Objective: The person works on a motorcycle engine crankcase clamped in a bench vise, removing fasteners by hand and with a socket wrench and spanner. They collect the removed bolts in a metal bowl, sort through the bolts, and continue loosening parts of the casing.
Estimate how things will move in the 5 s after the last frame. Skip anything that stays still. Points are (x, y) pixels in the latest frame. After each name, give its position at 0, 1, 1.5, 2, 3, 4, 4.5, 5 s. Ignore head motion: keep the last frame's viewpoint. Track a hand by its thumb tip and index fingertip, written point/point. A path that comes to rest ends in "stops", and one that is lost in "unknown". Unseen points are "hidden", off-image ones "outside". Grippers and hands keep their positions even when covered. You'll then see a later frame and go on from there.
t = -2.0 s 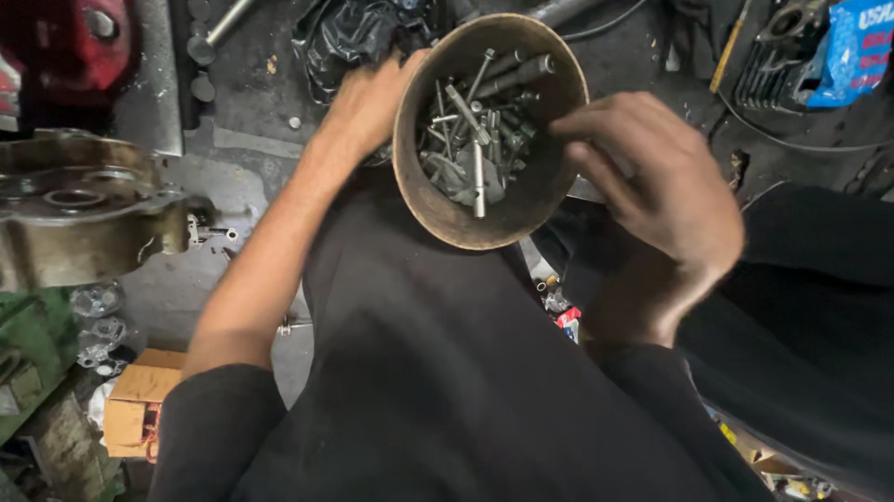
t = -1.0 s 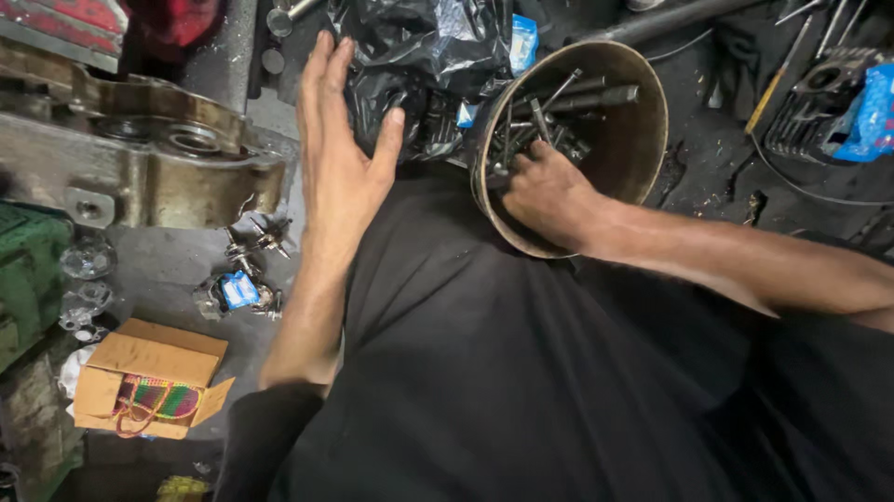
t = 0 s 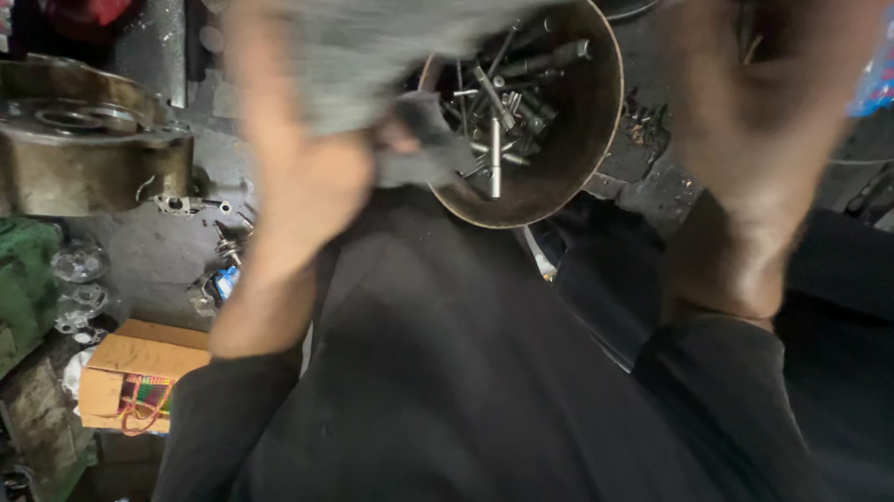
grey cloth rag: (384, 77) (369, 43) stops
bunch of steel socket wrenches: (548, 60) (616, 109) (321, 99) (356, 134) (389, 147) (321, 144) (386, 140) (420, 177)
left hand: (378, 90)/outside (392, 97)/outside (343, 82)/(365, 82) (368, 145)/(384, 133) (386, 77)/(429, 70) (305, 74)/(340, 64) (396, 85)/(425, 63) (395, 127)/(444, 147)
right hand: (686, 36)/outside (655, 147)/(646, 123) (533, 95)/(536, 84) (501, 101)/(534, 96) (555, 65)/(550, 31) (577, 101)/(581, 75) (616, 231)/(609, 186) (467, 118)/(474, 66)

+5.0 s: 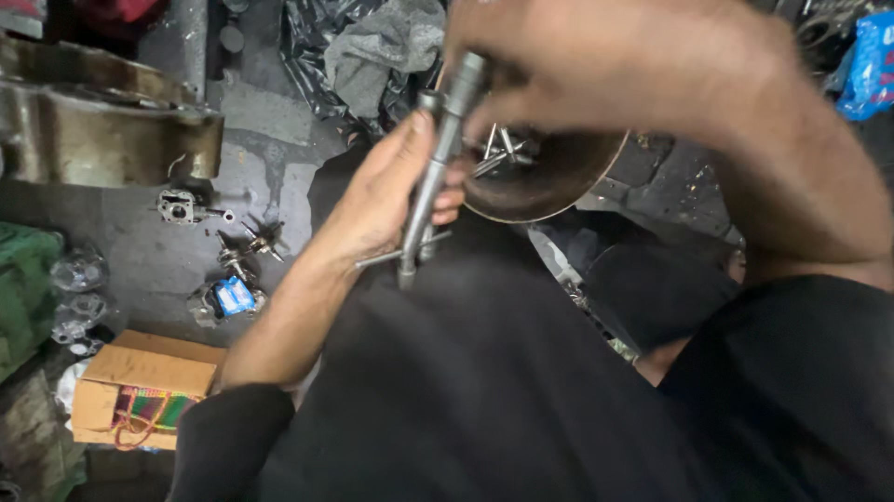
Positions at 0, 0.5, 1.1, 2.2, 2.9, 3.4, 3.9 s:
bunch of steel socket wrenches: (437, 170) (367, 183) (386, 180) (386, 177) (386, 187) (375, 176) (382, 159)
left hand: (417, 117)/(463, 139) (316, 119)/(387, 152) (346, 110)/(409, 145) (343, 109)/(405, 144) (350, 118)/(408, 158) (338, 106)/(397, 144) (327, 86)/(412, 134)
right hand: (490, 106)/(497, 56) (534, 89)/(538, 91) (602, 100)/(589, 70) (542, 99)/(541, 84) (538, 73)/(541, 72) (575, 136)/(570, 108) (817, 42)/(760, 40)

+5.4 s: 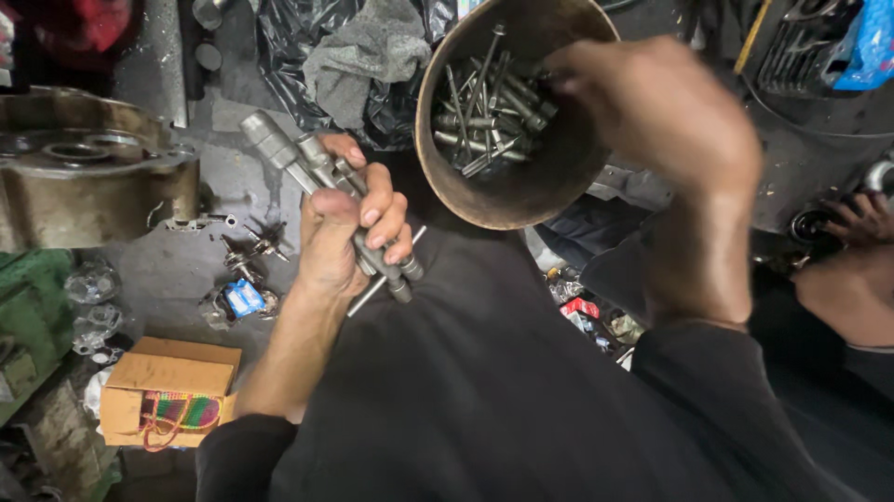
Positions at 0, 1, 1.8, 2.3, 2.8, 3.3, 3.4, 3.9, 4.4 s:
bunch of steel socket wrenches: (335, 202) (378, 226) (362, 222) (346, 218) (330, 219) (337, 211) (340, 215) (324, 225) (354, 208)
left hand: (324, 203)/(354, 162) (370, 218)/(425, 180) (365, 200)/(396, 189) (370, 201)/(375, 188) (353, 207)/(356, 190) (362, 202)/(365, 185) (366, 203)/(369, 184) (343, 210)/(346, 192) (355, 177)/(382, 162)
right hand: (570, 85)/(548, 53) (523, 77)/(532, 66) (561, 66)/(556, 46) (537, 148)/(528, 134) (543, 105)/(508, 93) (535, 108)/(540, 106) (532, 115)/(536, 114) (538, 113)/(554, 108) (516, 206)/(521, 186)

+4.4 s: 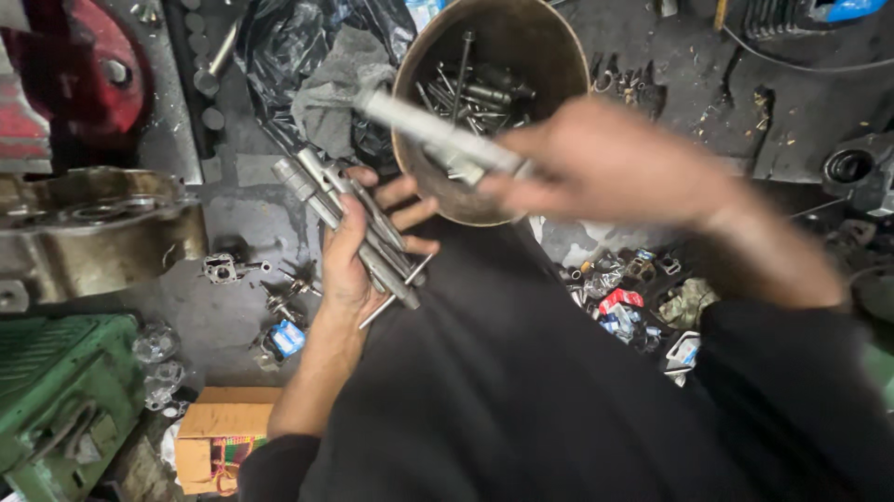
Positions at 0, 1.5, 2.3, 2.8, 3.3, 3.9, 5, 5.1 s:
bunch of steel socket wrenches: (352, 227) (368, 219) (365, 237) (365, 229) (361, 220) (362, 229) (344, 244) (347, 244)
slim steel tool bit: hidden hidden hidden (546, 97) (630, 20) (607, 9) stops
left hand: (348, 198)/(372, 181) (353, 213)/(376, 167) (369, 234)/(368, 183) (374, 222)/(374, 177) (371, 206)/(372, 165) (367, 219)/(368, 181) (347, 239)/(352, 198) (348, 239)/(354, 195)
right hand: (497, 196)/(502, 178) (437, 269)/(439, 226) (463, 78)/(481, 79) (578, 62)/(557, 53) (620, 36)/(624, 45) outside (512, 99)/(480, 98) (493, 100)/(448, 95)

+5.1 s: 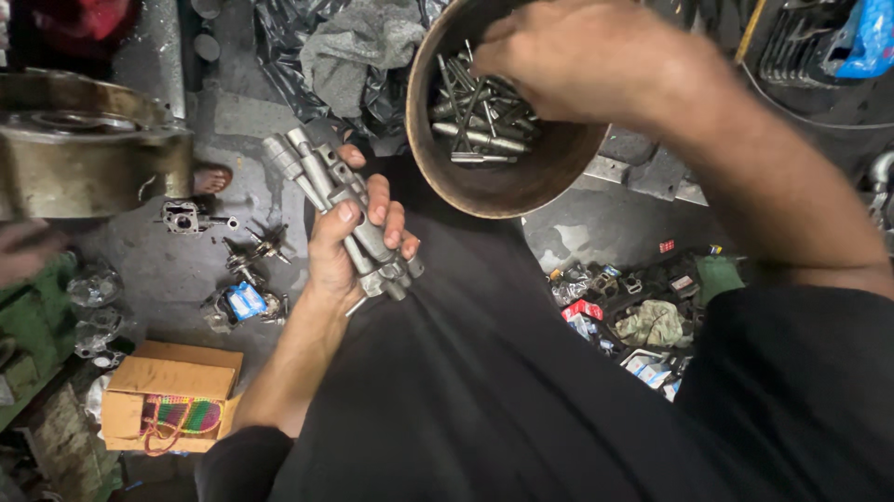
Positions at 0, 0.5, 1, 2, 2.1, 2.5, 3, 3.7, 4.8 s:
round metal bowl of bolts: (511, 103) (511, 103) (511, 103) (511, 103) (511, 103) (511, 103) (511, 103) (492, 107) (502, 167)
bunch of steel socket wrenches: (341, 212) (361, 205) (353, 186) (315, 208) (308, 197) (423, 92) (544, 106) (512, 101) (496, 166)
short steel tool bit: hidden hidden hidden hidden (461, 84) (775, 44) (685, 20) (622, 4) hidden
left hand: (347, 206)/(358, 161) (376, 202)/(383, 151) (373, 201)/(387, 133) (335, 225)/(333, 154) (332, 214)/(330, 139) (502, 133)/(473, 54) (564, 133)/(571, 71) (421, 165)/(407, 147) (323, 321)/(312, 296)
right hand: (524, 86)/(477, 72) (515, 116)/(467, 89) (505, 152)/(521, 123) (452, 99)/(448, 89) (454, 95)/(455, 85) (833, 66)/(821, 43) (688, 78)/(680, 74) (629, 9)/outside (590, 188)/(596, 147)

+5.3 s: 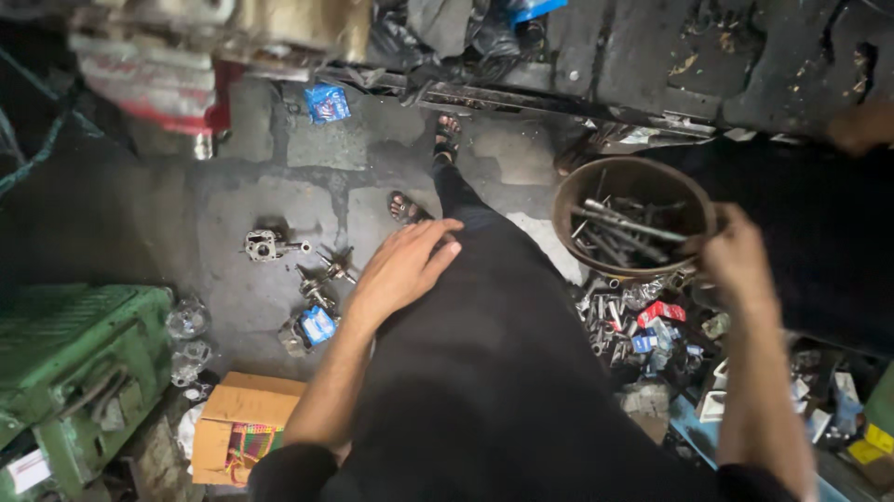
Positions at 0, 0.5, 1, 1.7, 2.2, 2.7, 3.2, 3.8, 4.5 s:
round metal bowl of bolts: (634, 218) (562, 154) hidden hidden hidden hidden hidden hidden hidden
grey cloth rag: (440, 21) (440, 21) (440, 21) (405, 25) (381, 107) (391, 100) (455, 140) (508, 173) hidden
black plastic bag: (454, 39) (454, 39) (454, 39) outside (370, 3) (377, 10) (424, 152) (531, 172) hidden
blue and white plastic packet: (534, 8) (534, 8) (534, 8) (534, 8) outside (543, 127) (508, 150) hidden hidden
left hand: (458, 247)/(458, 223) (476, 192)/(464, 166) (516, 41)/outside (432, 20)/outside (423, 59)/(380, 32) (433, 49)/(395, 21) (464, 170)/(460, 146) (545, 190)/(529, 156) (436, 186)/(421, 186)
right hand: (695, 248)/(698, 217) (590, 153)/(595, 135) (549, 81)/(555, 70) (547, 127)/(538, 118) (536, 14)/outside (552, 130)/(557, 120) (523, 149)/(509, 137) (541, 157)/(538, 148) (596, 34)/(575, 27)

